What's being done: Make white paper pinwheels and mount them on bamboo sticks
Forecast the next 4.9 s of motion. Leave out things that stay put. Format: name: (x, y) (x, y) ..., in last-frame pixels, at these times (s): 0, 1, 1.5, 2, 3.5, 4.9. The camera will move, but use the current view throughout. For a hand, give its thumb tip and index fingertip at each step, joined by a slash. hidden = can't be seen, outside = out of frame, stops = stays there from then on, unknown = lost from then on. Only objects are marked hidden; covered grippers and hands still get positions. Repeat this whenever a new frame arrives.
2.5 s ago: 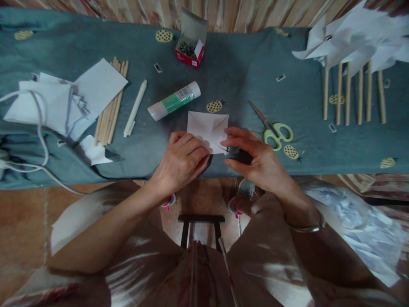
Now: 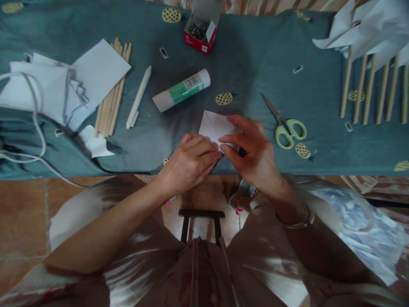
left hand: (219, 160)/(222, 158) (217, 155)/(218, 154) (215, 149)/(216, 145) (222, 154)/(221, 153) (217, 165)/(224, 159) (221, 166)/(222, 162)
right hand: (225, 146)/(218, 145) (243, 143)/(233, 124) (245, 143)/(233, 134) (243, 151)/(231, 142) (226, 149)/(226, 153) (227, 151)/(226, 149)

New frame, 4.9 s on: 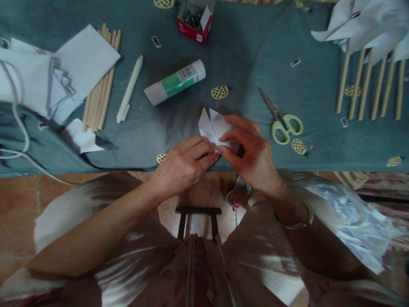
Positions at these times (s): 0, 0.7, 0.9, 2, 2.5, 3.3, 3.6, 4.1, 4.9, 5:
left hand: (216, 161)/(217, 158) (215, 161)/(217, 160) (216, 161)/(217, 160) (215, 156)/(215, 154) (204, 137)/(203, 138) (219, 153)/(214, 151) (218, 158)/(212, 159) (219, 162)/(221, 156) stops
right hand: (222, 146)/(221, 144) (225, 153)/(210, 145) (224, 152)/(210, 145) (247, 142)/(232, 126) (247, 142)/(237, 128) (246, 148)/(233, 139) (235, 154)/(231, 149) (230, 146)/(227, 149) stops

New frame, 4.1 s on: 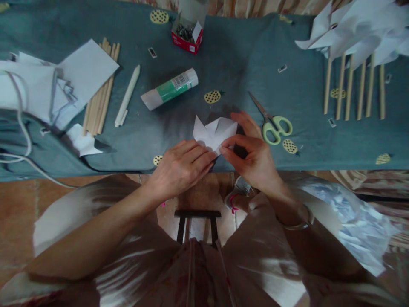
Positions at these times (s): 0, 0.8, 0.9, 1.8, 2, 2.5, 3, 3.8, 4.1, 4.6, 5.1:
right hand: (223, 148)/(221, 150) (221, 146)/(219, 148) (221, 147)/(220, 147) (223, 148)/(223, 151) (222, 148)/(222, 152) (222, 149)/(221, 152) (221, 148)/(217, 149) (221, 153)/(209, 151) (222, 151)/(214, 150) (225, 152)/(213, 151) (219, 141)/(221, 134)

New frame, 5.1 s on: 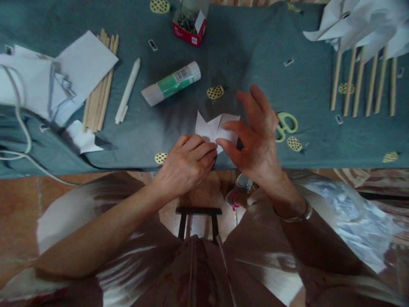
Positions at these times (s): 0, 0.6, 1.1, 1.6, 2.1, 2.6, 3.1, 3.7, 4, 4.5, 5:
left hand: (215, 159)/(217, 155) (215, 159)/(216, 157) (215, 160)/(219, 156) (215, 159)/(216, 156) (212, 159)/(217, 156) (204, 149)/(207, 146) (197, 141)/(205, 134) (191, 122)/(203, 135) (204, 128)/(207, 136) (213, 136)/(215, 136) (219, 135)/(216, 135)
right hand: (222, 138)/(224, 130) (219, 135)/(218, 132) (227, 139)/(222, 143) (225, 147)/(209, 148) (254, 132)/(241, 116) (245, 137)/(235, 131) (238, 142)/(235, 142) (242, 144)/(236, 144) (234, 157)/(224, 159) (229, 151)/(224, 153) (226, 143)/(224, 148)

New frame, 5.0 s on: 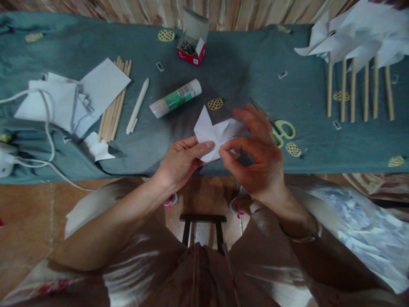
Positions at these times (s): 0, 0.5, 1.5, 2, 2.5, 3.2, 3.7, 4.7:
white paper square folded into a pinwheel: (216, 141) (218, 141) (217, 141) (216, 141) (211, 132) (216, 135) (216, 139) (216, 138)
left hand: (218, 143)/(216, 142) (222, 143)/(219, 145) (223, 144)/(220, 143) (219, 143)/(218, 145) (208, 134)/(214, 132) (220, 134)/(215, 137) (223, 137)/(218, 141) (218, 145)/(216, 141)
right hand: (225, 150)/(223, 155) (226, 147)/(218, 146) (225, 146)/(221, 148) (230, 144)/(240, 125) (226, 157)/(215, 152) (228, 157)/(222, 162) (226, 162)/(219, 171) (228, 158)/(224, 161)

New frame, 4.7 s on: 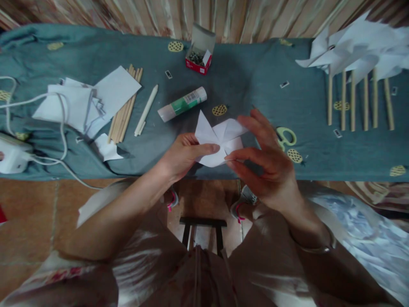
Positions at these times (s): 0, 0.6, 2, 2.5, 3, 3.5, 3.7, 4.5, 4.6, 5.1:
white paper square folded into a pinwheel: (220, 142) (221, 141) (221, 138) (219, 135) (224, 140) (226, 149) (227, 150) (226, 149) (226, 149) (223, 139)
left hand: (222, 149)/(220, 145) (227, 145)/(221, 141) (229, 143)/(220, 147) (224, 137)/(220, 138) (227, 145)/(225, 144) (231, 153)/(227, 152) (234, 155)/(227, 153) (235, 157)/(225, 155) (234, 156)/(224, 154) (226, 143)/(219, 146)
right hand: (231, 162)/(227, 164) (229, 152)/(230, 156) (229, 145)/(227, 153) (232, 150)/(228, 151) (239, 147)/(241, 143) (221, 152)/(228, 151) (222, 152)/(229, 152) (222, 153)/(227, 147) (223, 152)/(227, 146) (220, 149)/(231, 142)

